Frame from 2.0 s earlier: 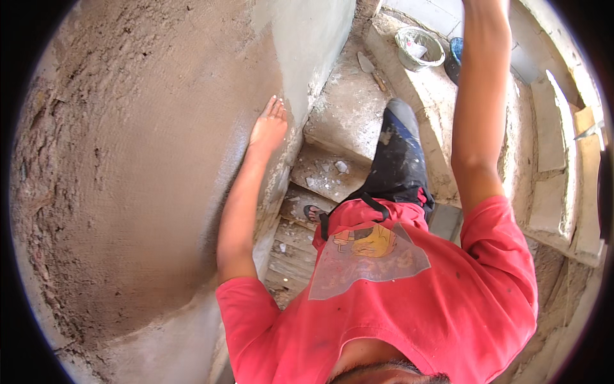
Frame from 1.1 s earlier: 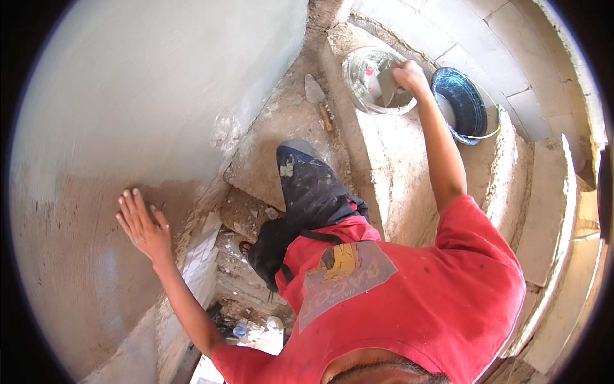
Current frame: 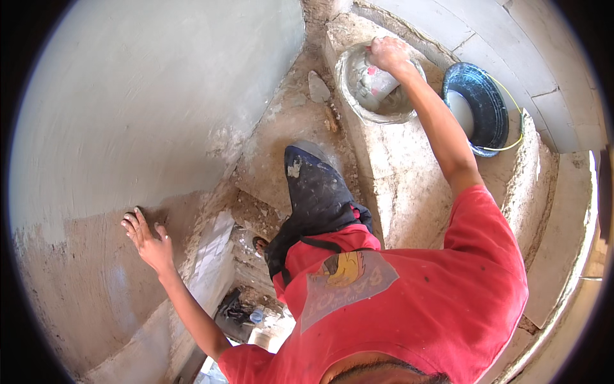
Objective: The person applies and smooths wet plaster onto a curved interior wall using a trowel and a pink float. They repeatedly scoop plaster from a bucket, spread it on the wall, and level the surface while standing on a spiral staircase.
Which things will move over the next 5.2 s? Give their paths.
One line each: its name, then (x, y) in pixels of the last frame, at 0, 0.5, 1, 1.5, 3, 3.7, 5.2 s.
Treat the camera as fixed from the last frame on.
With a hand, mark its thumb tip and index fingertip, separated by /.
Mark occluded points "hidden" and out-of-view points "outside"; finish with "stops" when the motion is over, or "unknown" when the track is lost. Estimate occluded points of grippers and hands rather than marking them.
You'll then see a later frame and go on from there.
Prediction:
pink-handled plaster scraper: (370, 54) (375, 79) (383, 84) (379, 79) (253, 140) (242, 129) (248, 160)
left hand: (151, 226)/(134, 208) (154, 225)/(135, 207) (157, 224)/(137, 206) (159, 220)/(137, 204) (193, 215)/(191, 216) (193, 216)/(190, 216) (205, 203)/(205, 203)
right hand: (367, 53)/(376, 51) (377, 81)/(375, 75) (381, 78)/(375, 79) (387, 73)/(380, 69) (251, 152)/(253, 142) (243, 151)/(242, 134) (245, 175)/(244, 166)

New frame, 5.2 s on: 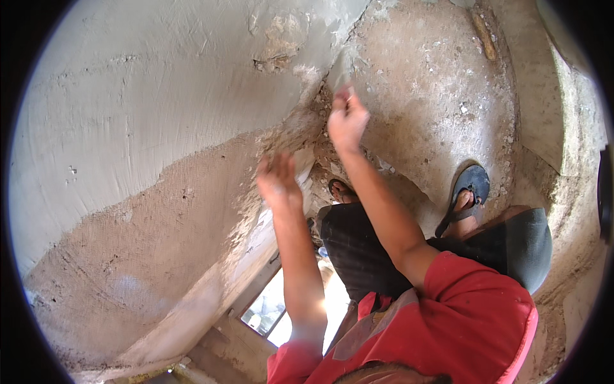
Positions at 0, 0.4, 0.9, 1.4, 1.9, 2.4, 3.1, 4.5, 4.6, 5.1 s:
pink-handled plaster scraper: (342, 79) (356, 73) (373, 66) (358, 50) (293, 97) (282, 104) (293, 85) (352, 57) hidden hidden
left hand: (263, 151)/(268, 147) (275, 72)/(290, 56) (298, 80)/(308, 71) (302, 113)/(309, 108) (273, 168)/(278, 168) (280, 177)/(287, 176) (279, 179)/(288, 178) (240, 170)/(252, 157) (274, 127)/(283, 114) unknown
right hand: (338, 102)/(335, 88) (352, 94)/(348, 82) (373, 84)/(370, 77) (360, 73)/(360, 55) (309, 117)/(304, 89) (297, 118)/(293, 89) (299, 113)/(296, 92) (376, 81)/(372, 57) unknown

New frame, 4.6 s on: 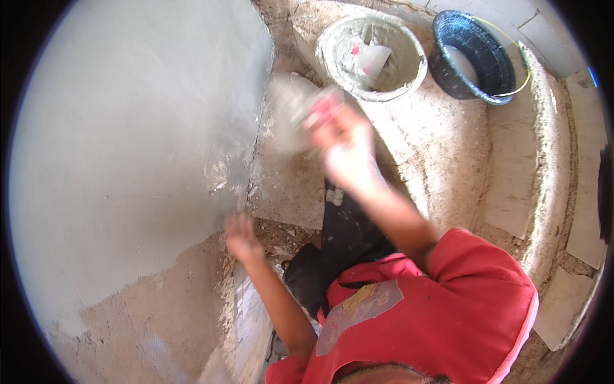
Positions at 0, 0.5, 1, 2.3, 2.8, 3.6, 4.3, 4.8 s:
pink-handled plaster scraper: (302, 112) (367, 69) (352, 73) (234, 185) (257, 203) (216, 204) (234, 173) (227, 181)
left hand: (229, 225)/(231, 217) (337, 83)/(333, 79) (349, 100)/(344, 90) (258, 272)/(260, 269) (265, 290)/(266, 287) (264, 284)/(265, 282) (247, 278)/(247, 276) (258, 286)/(258, 284)
right hand: (314, 124)/(308, 116) (369, 66)/(367, 70) (351, 61)/(350, 61) (239, 199)/(240, 183) (257, 213)/(253, 210) (224, 216)/(220, 206) (243, 190)/(239, 174) (240, 201)/(231, 185)

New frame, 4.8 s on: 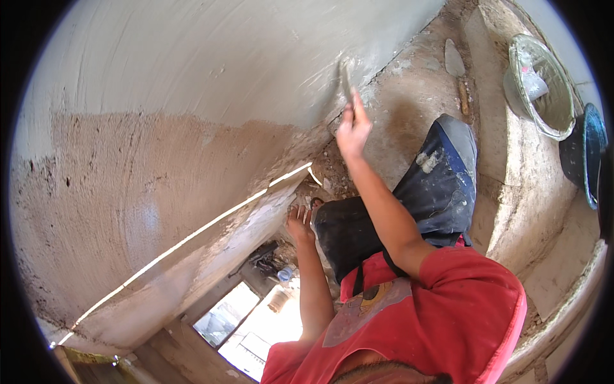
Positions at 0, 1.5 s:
pink-handled plaster scraper: (346, 84) (364, 111)
left hand: (292, 209)/(290, 207) (281, 166)/(260, 159)
right hand: (345, 112)/(349, 90) (361, 128)/(368, 112)

